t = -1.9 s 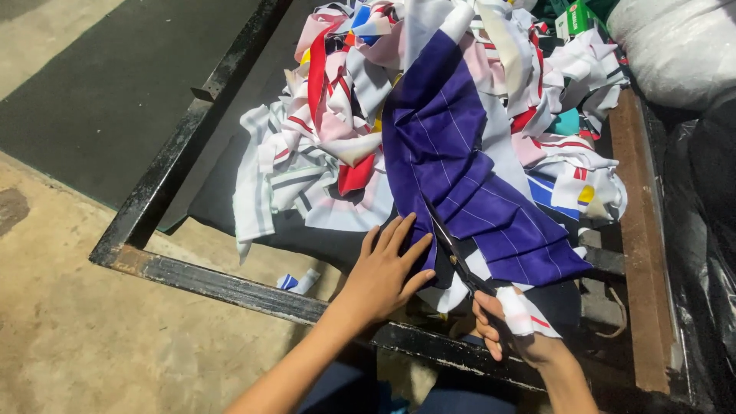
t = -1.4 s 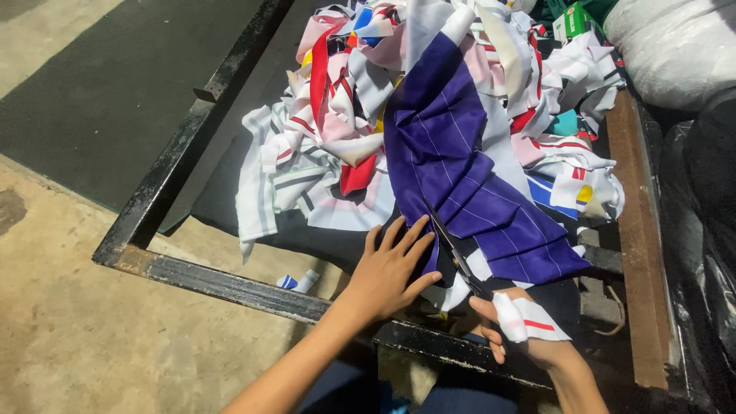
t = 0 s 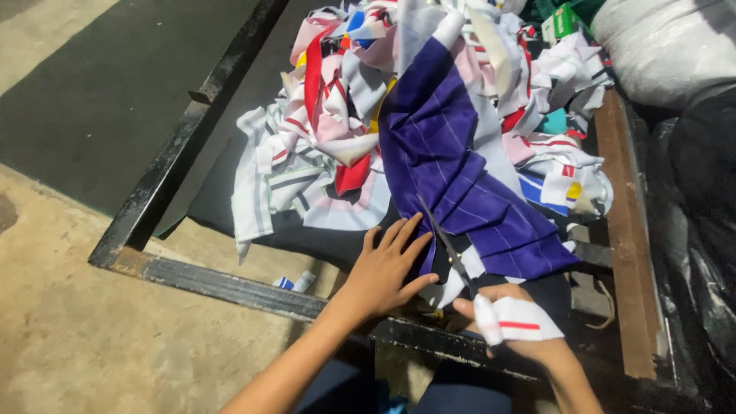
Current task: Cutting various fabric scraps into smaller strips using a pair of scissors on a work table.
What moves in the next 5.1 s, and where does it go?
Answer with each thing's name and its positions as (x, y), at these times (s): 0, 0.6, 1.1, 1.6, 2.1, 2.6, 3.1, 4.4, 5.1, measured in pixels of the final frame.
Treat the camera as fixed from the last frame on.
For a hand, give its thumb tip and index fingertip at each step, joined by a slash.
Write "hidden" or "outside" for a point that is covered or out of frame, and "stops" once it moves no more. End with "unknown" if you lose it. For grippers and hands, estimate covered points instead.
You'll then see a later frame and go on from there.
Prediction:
left hand: (436, 277)/(428, 232) (435, 279)/(429, 234) (435, 280)/(430, 234) (433, 284)/(430, 240) (432, 284)/(429, 240) (433, 271)/(427, 231) (406, 204)/(400, 213) (416, 211)/(415, 205) (414, 212)/(414, 207)
right hand: (452, 308)/(479, 328) (454, 320)/(488, 330) (446, 326)/(491, 329) (461, 321)/(487, 323) (444, 312)/(499, 317) (468, 284)/(481, 306) (475, 282)/(477, 310) (463, 281)/(472, 309) (457, 284)/(470, 311)

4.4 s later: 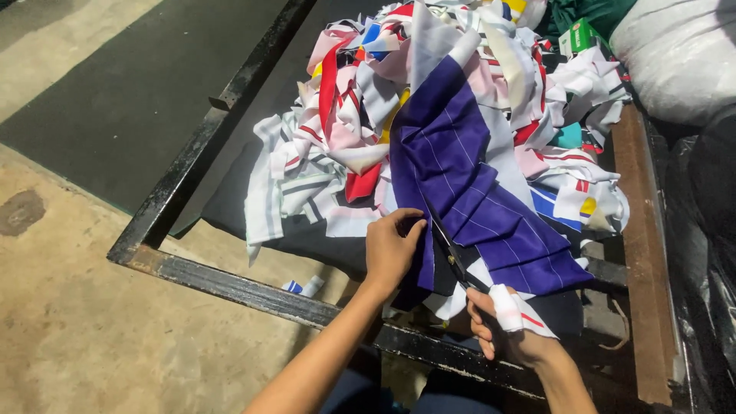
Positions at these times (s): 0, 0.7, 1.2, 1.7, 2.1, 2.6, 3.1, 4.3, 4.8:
left hand: (424, 220)/(423, 214) (422, 221)/(422, 216) (420, 224)/(420, 219) (421, 226)/(421, 220) (421, 225)/(421, 221) (421, 222)/(423, 221) (421, 224)/(423, 223) (421, 229)/(424, 227) (421, 233)/(424, 232)
right hand: (469, 292)/(478, 321) (463, 295)/(476, 323) (461, 300)/(478, 317) (455, 291)/(468, 321) (451, 295)/(463, 324) (457, 294)/(460, 321) (448, 286)/(458, 318) (465, 283)/(446, 289) (456, 280)/(457, 305)

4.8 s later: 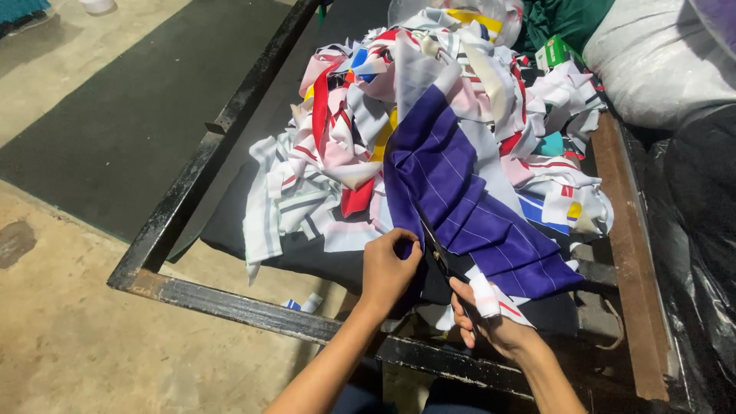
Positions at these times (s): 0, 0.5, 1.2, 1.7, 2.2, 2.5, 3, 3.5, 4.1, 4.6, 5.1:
black-handled scissors: (439, 258) (442, 257) (437, 252) (461, 281) (570, 272) (522, 186) (559, 178) (565, 182) (585, 193) (573, 191) (589, 212)
purple pinstriped fabric piece: (458, 206) (457, 207) (458, 201) (463, 198) (487, 204) (494, 205) (511, 208) (511, 177) (511, 191) (516, 188) (516, 207)
pile of multicolored fabric scraps: (381, 124) (381, 124) (381, 124) (381, 124) (395, 111) (410, 109) (421, 104) (426, 108) stops
left hand: (415, 242)/(418, 241) (416, 243)/(418, 241) (412, 233)/(408, 228) (421, 203)/(413, 192) (472, 186)/(467, 154) (507, 165)/(499, 147) (507, 148)/(515, 150) (536, 93)/(527, 57) (552, 109)/(593, 33) (453, 248)/(455, 210) (462, 231)/(458, 207)
right hand: (452, 286)/(455, 311) (449, 288)/(469, 313) (441, 294)/(466, 314) (499, 339)/(492, 340) (579, 315)/(564, 341) (509, 219)/(503, 242) (525, 202)/(529, 230) (535, 208)/(534, 237) (541, 204)/(541, 236) (535, 211)/(531, 248) (551, 228)/(545, 260)

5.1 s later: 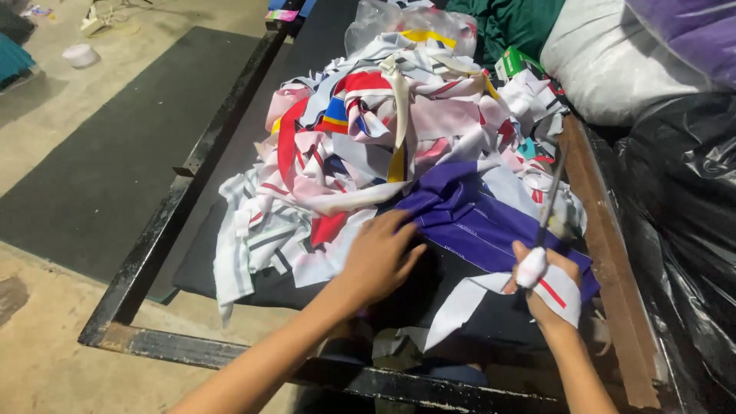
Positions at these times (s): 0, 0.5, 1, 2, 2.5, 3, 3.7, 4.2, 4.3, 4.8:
black-handled scissors: (546, 219) (521, 205) (519, 201) (518, 223) (469, 328) (453, 307) (441, 292) stops
purple pinstriped fabric piece: (474, 221) (476, 219) (485, 226) (473, 222) (478, 236) stops
left hand: (423, 250)/(419, 226) (438, 188)/(427, 171) (454, 233)/(452, 194) (412, 251)/(401, 241) (409, 242)/(377, 249) (410, 247)/(397, 247) (419, 261)/(413, 258) stops
right hand: (512, 238)/(511, 271) (508, 236)/(501, 244) (496, 227)/(498, 252) (498, 259)/(498, 288) (484, 362)/(494, 397) (464, 339)/(466, 372) (444, 325)/(460, 365) (448, 324)/(458, 362) (457, 322)/(460, 363) (446, 324)/(462, 363)

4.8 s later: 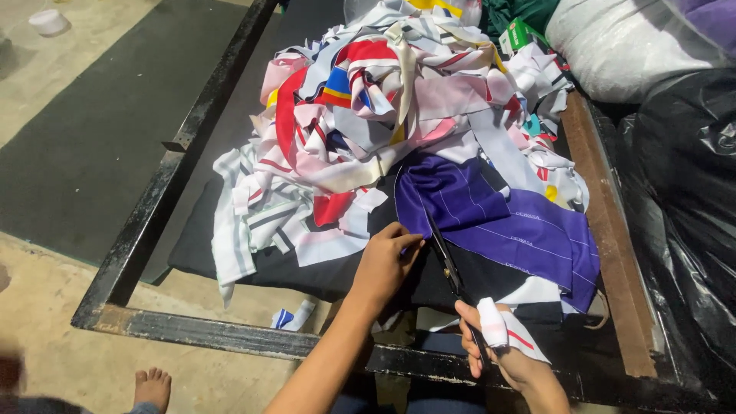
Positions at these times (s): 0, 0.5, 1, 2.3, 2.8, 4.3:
right hand: (455, 303)/(470, 341) (451, 305)/(470, 343) (453, 308)/(469, 345) (486, 302)/(449, 316) (479, 304)/(466, 337) (481, 298)/(463, 338)

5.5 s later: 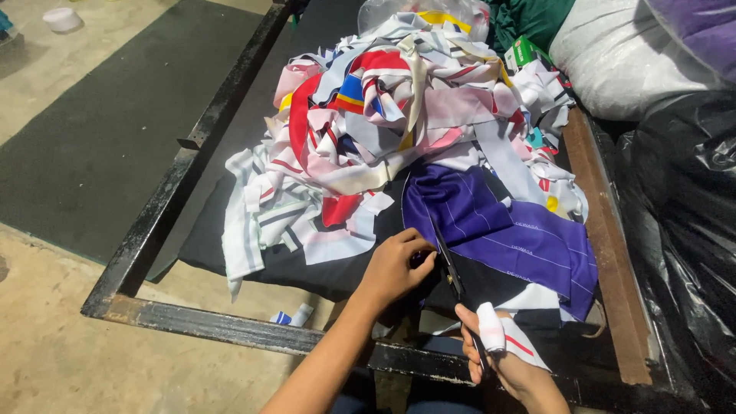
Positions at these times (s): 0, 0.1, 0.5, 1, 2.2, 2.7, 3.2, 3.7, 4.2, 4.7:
black-handled scissors: (452, 277) (453, 278) (456, 280) (517, 332) (502, 192) (508, 191) (520, 194) (523, 191) (529, 186) (535, 195)
purple pinstriped fabric piece: (489, 227) (490, 227) (489, 224) (485, 224) (476, 212) (466, 213) (468, 216) (477, 219) (477, 216) (479, 210)
left hand: (434, 256)/(435, 252) (434, 254)/(433, 251) (430, 241)/(401, 222) (405, 219)/(407, 209) (326, 141)/(327, 110) (262, 111)/(268, 90) (435, 246)/(428, 204) (448, 202)/(431, 167) (463, 163)/(450, 144) (429, 124)/(423, 85)
right hand: (454, 305)/(469, 346) (454, 307)/(471, 350) (459, 314)/(473, 349) (546, 391)/(550, 393) (480, 218)/(483, 238) (482, 217)/(484, 236) (495, 217)/(496, 237) (493, 209)/(495, 233) (499, 214)/(495, 236) (504, 213)/(498, 240)

